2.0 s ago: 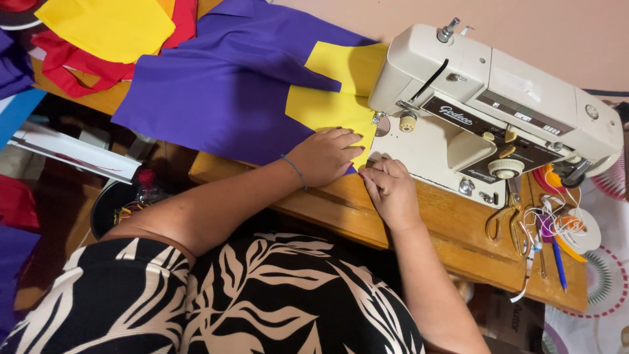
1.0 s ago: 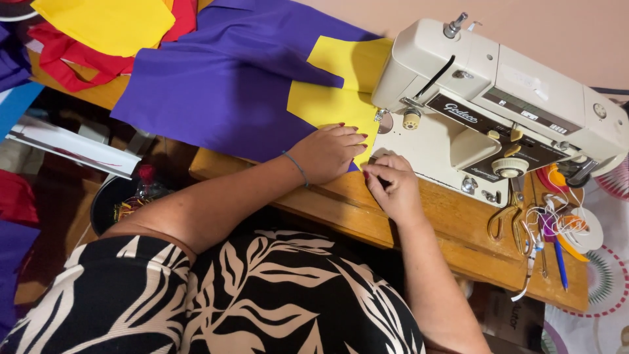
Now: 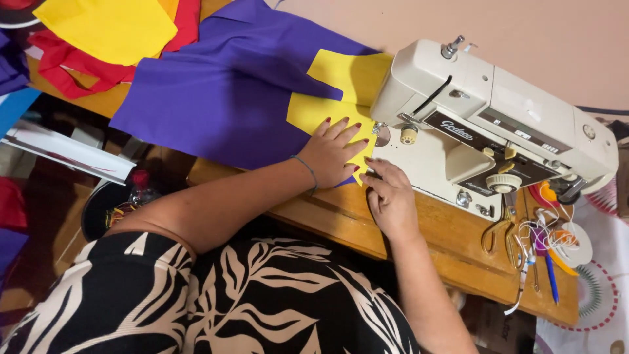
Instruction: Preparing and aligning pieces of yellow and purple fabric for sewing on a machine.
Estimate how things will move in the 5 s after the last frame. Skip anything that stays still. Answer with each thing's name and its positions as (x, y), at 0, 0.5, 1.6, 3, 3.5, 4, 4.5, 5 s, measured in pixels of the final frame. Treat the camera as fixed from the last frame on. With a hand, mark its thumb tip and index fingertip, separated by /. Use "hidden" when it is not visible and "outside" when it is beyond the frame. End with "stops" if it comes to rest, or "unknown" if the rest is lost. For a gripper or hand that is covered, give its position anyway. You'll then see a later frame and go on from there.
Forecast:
purple fabric with yellow panel: (258, 94) (260, 91) (267, 86) (265, 82) (267, 81) (267, 81) (259, 82) (261, 83)
left hand: (356, 168)/(369, 141) (358, 162)/(369, 135) (365, 137)/(369, 124) (370, 125)/(364, 132) (363, 122)/(351, 120) (365, 119)/(371, 105) (366, 126)/(357, 108) (367, 125)/(353, 118)
right hand: (373, 184)/(359, 177) (373, 182)/(362, 167) (368, 168)/(369, 149) (620, 167)/(620, 153) outside/(616, 145) (627, 168)/(612, 144) (617, 176)/(613, 159) (620, 168)/(616, 154)

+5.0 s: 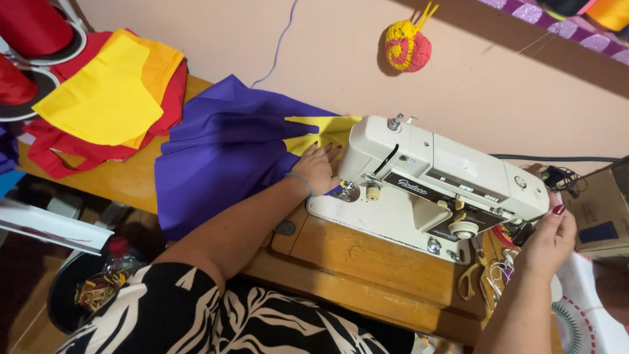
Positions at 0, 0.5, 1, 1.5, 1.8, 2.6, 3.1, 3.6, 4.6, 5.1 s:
purple fabric with yellow panel: (244, 149) (244, 151) (242, 152) (244, 151) (245, 150) (245, 153) (246, 150) (253, 148) (268, 186) (262, 195)
sewing machine handwheel: (547, 208) (544, 214) (545, 213) (547, 212) (546, 213) (550, 222) stops
left hand: (342, 180)/(330, 175) (342, 180)/(341, 158) (344, 175)/(347, 150) (345, 174)/(349, 150) (346, 172)/(350, 151) (342, 179)/(341, 158) (341, 179)/(340, 161) (321, 128)/(326, 112) (279, 246)/(296, 245) (307, 257)/(312, 246)
right hand: (559, 208)/(554, 195) (564, 188)/(543, 195) (537, 234)/(555, 211) (549, 213)/(562, 195) (545, 222)/(555, 196) (384, 186)/(379, 190) (388, 153)/(386, 156) (372, 202)/(367, 203) (295, 217)/(305, 207) (349, 258)/(337, 230)

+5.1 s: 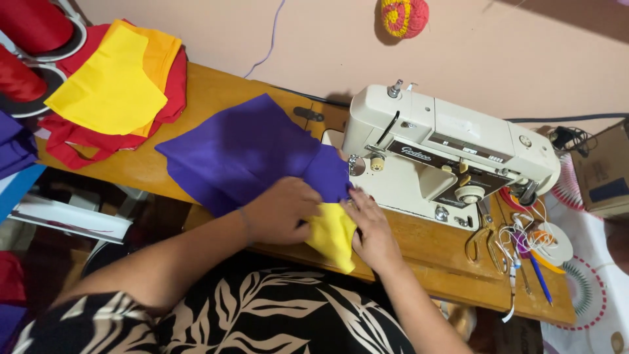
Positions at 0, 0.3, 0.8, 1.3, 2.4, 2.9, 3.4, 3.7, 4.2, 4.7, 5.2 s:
left hand: (314, 228)/(318, 218) (341, 193)/(343, 186) (348, 208)/(350, 175) (344, 206)/(349, 172) (345, 204)/(346, 168) (345, 205)/(345, 169) (345, 203)/(344, 168) (344, 202)/(344, 168) (345, 203)/(344, 169) (343, 205)/(344, 170) (340, 218)/(346, 178)
right hand: (355, 227)/(341, 201) (347, 232)/(332, 221) (330, 269)/(305, 263) (391, 160)/(393, 164) (388, 174)/(385, 186) (442, 179)/(432, 193) (443, 166)/(456, 174) (446, 168)/(459, 177) (441, 174)/(460, 180) (355, 221)/(342, 202) (354, 223)/(341, 206)

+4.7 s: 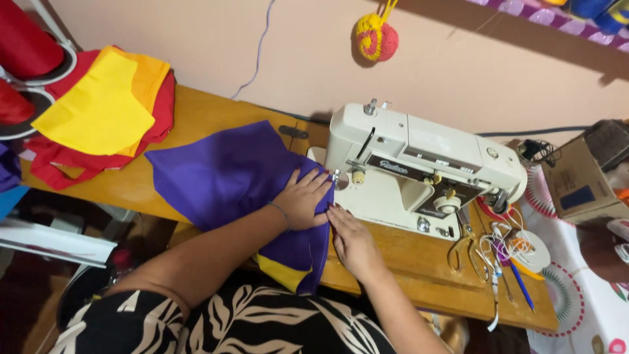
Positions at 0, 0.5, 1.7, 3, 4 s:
left hand: (328, 217)/(329, 183) (326, 229)/(330, 190) (327, 228)/(332, 188) (326, 246)/(329, 200) (322, 247)/(327, 201)
right hand: (339, 231)/(326, 213) (338, 233)/(326, 217) (338, 232)/(325, 218) (339, 231)/(327, 218) (378, 274)/(369, 260)

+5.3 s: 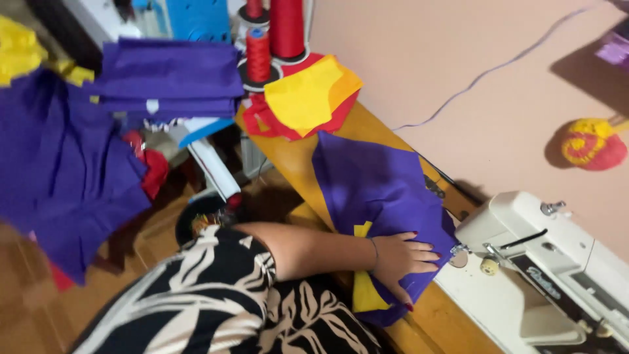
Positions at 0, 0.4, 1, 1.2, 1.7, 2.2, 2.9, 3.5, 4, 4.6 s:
left hand: (414, 309)/(443, 268) (411, 307)/(441, 268) (411, 308)/(439, 267) (412, 308)/(440, 266) (413, 309)/(440, 267) (411, 309)/(440, 268) (413, 308)/(440, 267) (410, 302)/(436, 266) (416, 302)/(437, 264) (417, 297)/(440, 260)

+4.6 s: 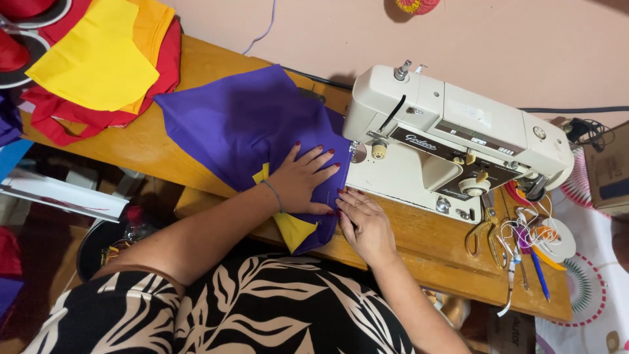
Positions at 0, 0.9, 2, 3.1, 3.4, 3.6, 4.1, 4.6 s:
purple fabric with yellow panel: (267, 146) (269, 133) (276, 120) (279, 105) stops
left hand: (331, 211)/(337, 167) (334, 201)/(339, 157) (340, 179)/(345, 139) (348, 159)/(345, 126) (348, 154)/(347, 121) (346, 152)/(350, 118) (328, 138)/(340, 135) (311, 158)/(333, 153)
right hand: (340, 213)/(335, 202) (348, 214)/(337, 202) stops

